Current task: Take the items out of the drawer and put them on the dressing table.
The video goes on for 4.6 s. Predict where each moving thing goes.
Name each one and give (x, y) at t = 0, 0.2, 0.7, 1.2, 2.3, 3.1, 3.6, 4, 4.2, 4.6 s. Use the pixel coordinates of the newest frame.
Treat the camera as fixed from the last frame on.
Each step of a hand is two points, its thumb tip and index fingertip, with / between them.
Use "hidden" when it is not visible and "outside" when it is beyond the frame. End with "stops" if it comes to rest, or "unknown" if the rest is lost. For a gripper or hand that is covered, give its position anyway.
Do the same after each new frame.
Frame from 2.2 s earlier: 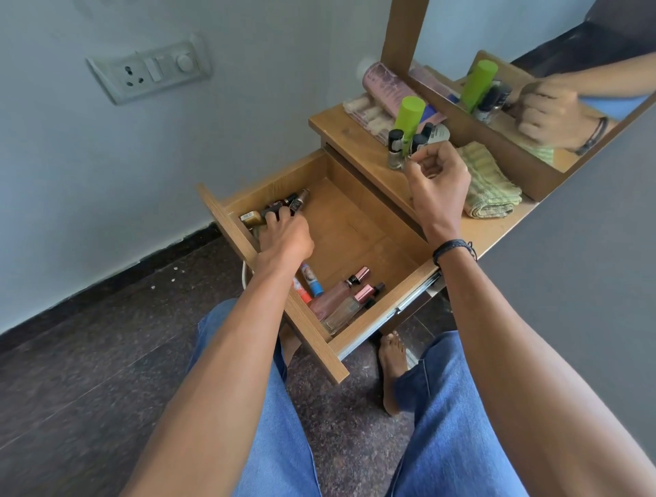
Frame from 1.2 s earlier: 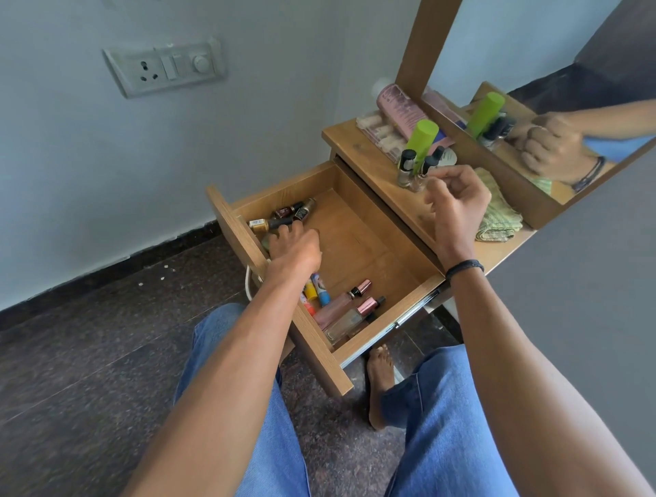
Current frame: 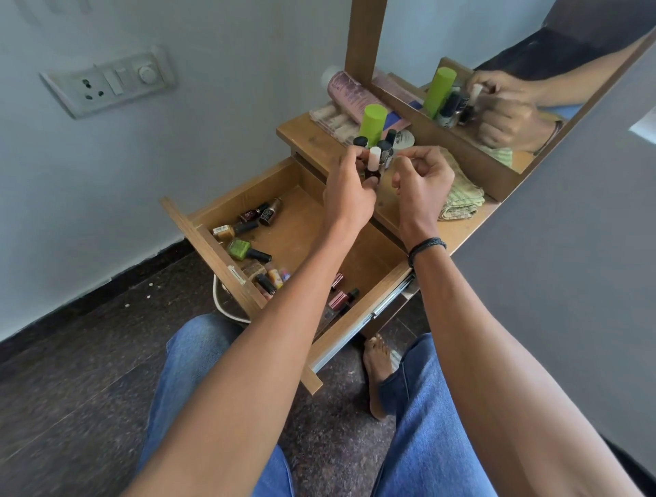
green nail polish with black cap: (247, 251) (247, 251) hidden hidden (271, 225) (352, 166) (363, 159) stops
clear nail polish with black cap: (260, 279) (260, 279) hidden hidden (312, 244) (389, 176) (393, 169) stops
clear perfume bottle with pink cap: (334, 304) (334, 304) (334, 304) (334, 304) (334, 304) (334, 304) (334, 304) (334, 304) (323, 315) (333, 294)
left hand: (372, 179)/(366, 159) (371, 187)/(366, 161) (277, 234)/(287, 211) (268, 267)/(266, 253) (271, 227)/(279, 218) (350, 162)/(360, 146) (358, 177)/(353, 147) (302, 258)/(310, 243) (307, 278)/(321, 271) (313, 303)/(318, 284)
right hand: (400, 167)/(398, 161) (398, 168)/(396, 161) (369, 181)/(366, 184) (284, 294)/(293, 275) (313, 239)/(311, 235) (391, 175)/(402, 157) (395, 173)/(406, 157) (354, 230)/(348, 228) (319, 315)/(325, 304) (326, 311)/(329, 285)

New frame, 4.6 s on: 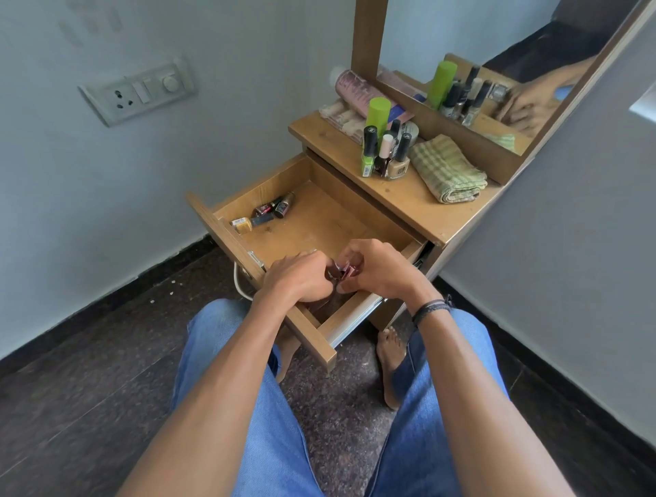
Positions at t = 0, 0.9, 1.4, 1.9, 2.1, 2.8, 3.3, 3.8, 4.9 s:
pink perfume bottle: hidden hidden hidden (328, 235) (342, 192) (380, 166) stops
clear perfume bottle with pink cap: (344, 275) (350, 287) (349, 278) (359, 254) (392, 201) (410, 164) stops
left hand: (326, 284)/(331, 268) (318, 292)/(336, 269) (317, 287)/(329, 271) (321, 243)/(324, 216) (343, 202)/(334, 174) (383, 181)/(372, 153) (387, 175)/(373, 159) (383, 180)/(368, 160) (319, 266)/(316, 242)
right hand: (338, 290)/(340, 267) (357, 261)/(364, 263) (330, 292)/(342, 281) (348, 252)/(358, 231) (383, 194)/(399, 167) (399, 180)/(423, 155) (397, 183)/(421, 161) (396, 183)/(420, 162) (405, 204)/(401, 205)

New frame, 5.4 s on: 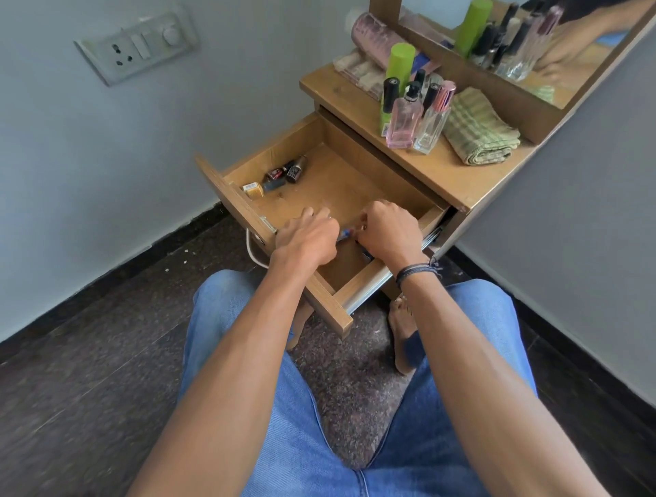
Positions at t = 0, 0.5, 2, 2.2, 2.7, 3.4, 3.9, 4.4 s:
small blue spray bottle: (379, 244) (379, 244) (379, 244) (379, 244) (386, 240) (362, 230) hidden hidden
left hand: (325, 242)/(326, 231) (343, 236)/(332, 230) (317, 227)/(307, 211) (334, 227)/(326, 206) (364, 242)/(368, 239) (349, 233)/(342, 220) (361, 249)/(368, 245) (361, 238)/(364, 231)
right hand: (358, 227)/(367, 220) (362, 229)/(367, 225) (389, 204)/(388, 193) (403, 210)/(392, 200) (400, 211)/(390, 206) (401, 207)/(392, 196) (393, 206)/(388, 196) (383, 195)/(386, 188)

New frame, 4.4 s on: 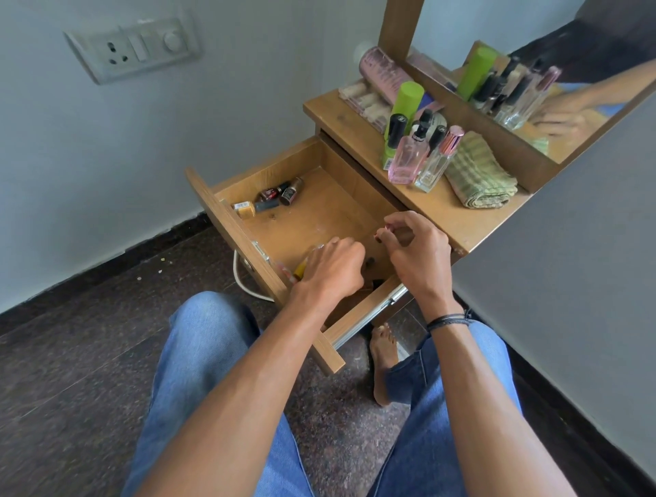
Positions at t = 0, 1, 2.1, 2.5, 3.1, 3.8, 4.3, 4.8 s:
metallic pink perfume cap: (382, 235) (433, 108) (421, 129) stops
small blue spray bottle: hidden (364, 263) (366, 244) (361, 211) (415, 197) (450, 175) (441, 176) (441, 176)
blue lip balm tube: (335, 274) (335, 274) (335, 274) (335, 274) hidden hidden hidden (334, 255)
left hand: (355, 270)/(358, 262) (364, 267)/(359, 257) (364, 245)/(358, 234) (361, 221)/(357, 207) (357, 217)/(364, 211) (324, 263)/(329, 245) (331, 263)/(332, 245) (353, 245)/(347, 232)
right hand: (382, 229)/(385, 222) (433, 104)/(435, 93) (412, 220)/(402, 214) (375, 225)/(377, 210) (401, 212)/(414, 188) (441, 198)/(460, 182) (380, 233)/(374, 229) (354, 253)/(350, 238)

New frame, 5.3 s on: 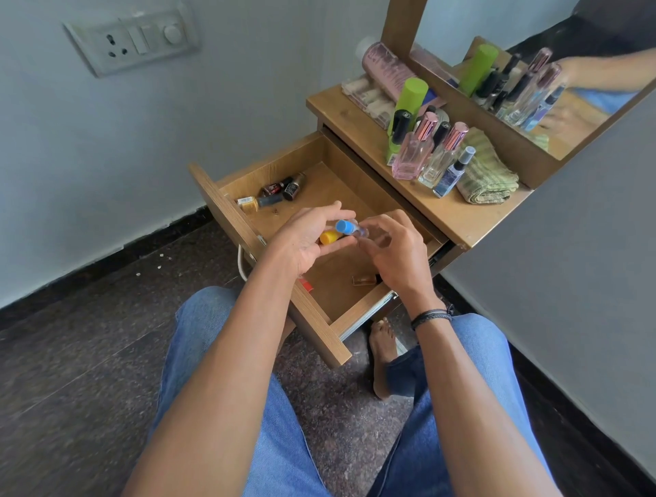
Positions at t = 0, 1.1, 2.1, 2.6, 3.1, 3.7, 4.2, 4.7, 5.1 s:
blue lip balm tube: (351, 229) (341, 156) (336, 93) (337, 95) (338, 89) stops
yellow lip balm tube: (330, 237) (296, 151) (327, 94) (329, 89) stops
glitter nail polish with black cap: (293, 187) (293, 187) (293, 187) (293, 187) (293, 187) (299, 187) (321, 150) (354, 91) (352, 95)
dark red nail polish with black cap: (276, 187) (276, 187) (276, 187) (276, 187) hidden hidden hidden (296, 172) (288, 156)
left hand: (343, 207)/(351, 213) (302, 167)/(299, 145) (329, 97)/(328, 76) (267, 127)/(281, 100) (272, 161)/(283, 151) (277, 195)/(274, 184) (281, 207)/(282, 204) (296, 181)/(294, 173) (295, 164)/(289, 151)
right hand: (356, 239)/(360, 226) (348, 151)/(349, 145) (344, 84)/(339, 68) (343, 92)/(346, 71) (345, 59)/(339, 36) (294, 189)/(293, 188) (314, 158)/(322, 129) (357, 99)/(363, 74) (357, 102)/(359, 80)

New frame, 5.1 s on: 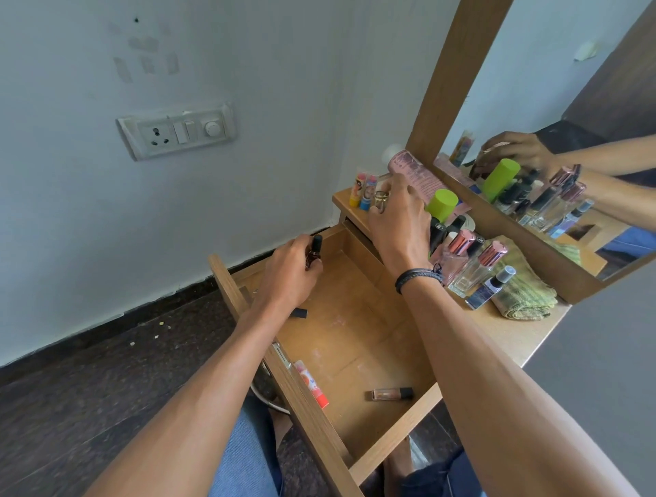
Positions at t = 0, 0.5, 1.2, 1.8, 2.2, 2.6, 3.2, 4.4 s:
glitter nail polish with black cap: (381, 199) (379, 198) (380, 215) (386, 201) stops
dark red nail polish with black cap: (313, 252) (314, 250) (311, 250) (314, 247) (371, 216) (392, 217) (397, 213) (397, 213)
mustard yellow nail polish with dark cap: (297, 313) (297, 313) (297, 313) (297, 313) (297, 313) (297, 313) hidden (405, 239)
left hand: (318, 258)/(313, 243) (321, 256)/(313, 240) (320, 255)/(312, 239) (323, 251)/(316, 237) (380, 223)/(369, 213) (395, 226)/(385, 211) (298, 306)/(307, 288) (397, 249)/(386, 238)
right hand: (386, 207)/(389, 187) (380, 207)/(388, 182) (389, 196)/(389, 185) (407, 189)/(403, 170) (437, 178)/(431, 152) (446, 200)/(440, 170) (366, 293)/(358, 282) (360, 333)/(356, 328)

